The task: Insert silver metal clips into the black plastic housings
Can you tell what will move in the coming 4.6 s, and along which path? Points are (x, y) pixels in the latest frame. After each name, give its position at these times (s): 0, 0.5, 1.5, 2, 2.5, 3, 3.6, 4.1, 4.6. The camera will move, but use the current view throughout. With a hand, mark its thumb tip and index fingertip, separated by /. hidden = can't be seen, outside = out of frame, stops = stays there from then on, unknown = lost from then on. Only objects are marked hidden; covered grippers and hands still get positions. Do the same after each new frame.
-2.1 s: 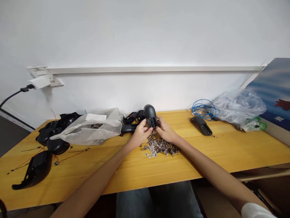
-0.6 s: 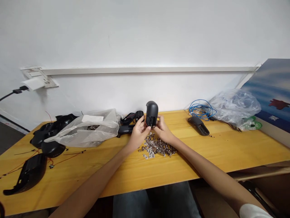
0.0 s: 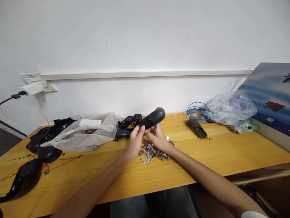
black plastic housing: (152, 119) (150, 128) (147, 151) (145, 151) (145, 150) (150, 142) (157, 131) (173, 130) (197, 122)
black plastic housing: (196, 128) (196, 128) (196, 128) (196, 128) (196, 128) (196, 128) (196, 128) (196, 128) (189, 121)
right hand: (145, 131)/(148, 124) (152, 124)/(149, 126) (147, 134)/(149, 130) (149, 133)/(149, 130) (147, 134)/(149, 130) (151, 128)/(152, 122) (164, 122)/(160, 127) (171, 124)/(171, 126) (193, 125)/(203, 117)

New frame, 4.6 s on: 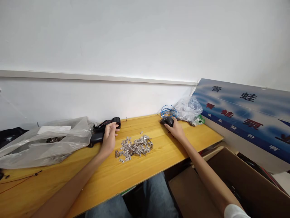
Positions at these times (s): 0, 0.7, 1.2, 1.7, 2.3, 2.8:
black plastic housing: (169, 121) (206, 143) hidden hidden (178, 117) (179, 137)
black plastic housing: (163, 122) (197, 137) hidden hidden (164, 133) (171, 135)
black plastic housing: (116, 122) (116, 122) (118, 117) (125, 122) stops
left hand: (115, 124)/(116, 124) (118, 132)/(114, 126) (119, 126)/(119, 125) (124, 134)/(124, 133) stops
right hand: (166, 124)/(172, 117) (198, 148)/(207, 139) unknown

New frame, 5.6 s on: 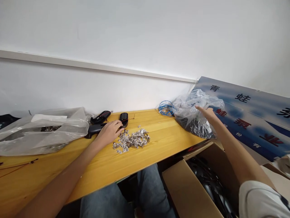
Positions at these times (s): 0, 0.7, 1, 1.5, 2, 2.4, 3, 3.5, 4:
black plastic housing: (124, 119) (124, 120) (125, 117) (123, 119) (114, 119) (114, 116) (117, 117) stops
left hand: (123, 128)/(122, 126) (123, 129)/(123, 128) (123, 128)/(123, 127) (123, 130)/(116, 111) (116, 116)/(111, 115) (114, 116)/(110, 112) (122, 124)/(113, 113) (125, 127)/(115, 112) (125, 127)/(116, 113)
right hand: (197, 107)/(206, 109) (179, 125)/(192, 117) (139, 121)/(139, 109) (123, 128)/(126, 122) (133, 117)/(134, 111) (138, 128)/(137, 126) (127, 121)/(128, 122) (123, 122)/(127, 125) (123, 123)/(127, 125)

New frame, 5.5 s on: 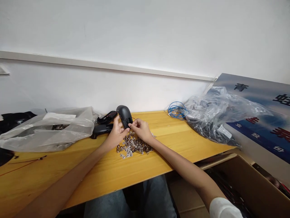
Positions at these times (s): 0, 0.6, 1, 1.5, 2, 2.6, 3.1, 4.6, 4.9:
black plastic housing: (125, 116) (127, 117) (128, 118) (127, 118) (127, 118) (121, 108) (121, 110) (124, 136) (124, 138)
left hand: (131, 128)/(123, 114) (132, 130)/(124, 115) (133, 130)/(124, 115) (131, 127)/(125, 116) (129, 123)/(126, 118) (127, 120)/(122, 113) (110, 110)/(112, 106) (125, 121)/(128, 123) (127, 122)/(130, 123)
right hand: (129, 124)/(133, 127) (136, 128)/(135, 127) (135, 129)/(135, 127) (134, 130)/(135, 129) (133, 131)/(135, 129) (127, 121)/(130, 120) (143, 110)/(143, 111) (130, 124)/(131, 129) (129, 125)/(131, 130)

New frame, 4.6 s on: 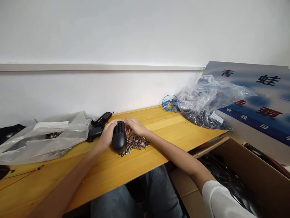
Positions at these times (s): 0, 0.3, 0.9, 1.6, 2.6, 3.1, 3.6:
black plastic housing: (119, 136) (120, 138) (120, 140) (120, 138) (120, 138) (120, 138) (114, 124)
right hand: (124, 123)/(125, 128) (123, 124)/(126, 129) (123, 124)/(126, 129) (122, 123)/(126, 128) (118, 121)/(126, 129) (119, 120)/(124, 129) (122, 115)/(123, 124)

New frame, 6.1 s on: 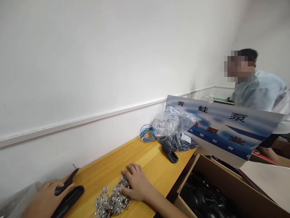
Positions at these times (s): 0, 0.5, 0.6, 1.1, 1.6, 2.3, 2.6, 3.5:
black plastic housing: hidden hidden hidden (79, 166) (89, 171) (108, 173) (107, 168) (113, 172)

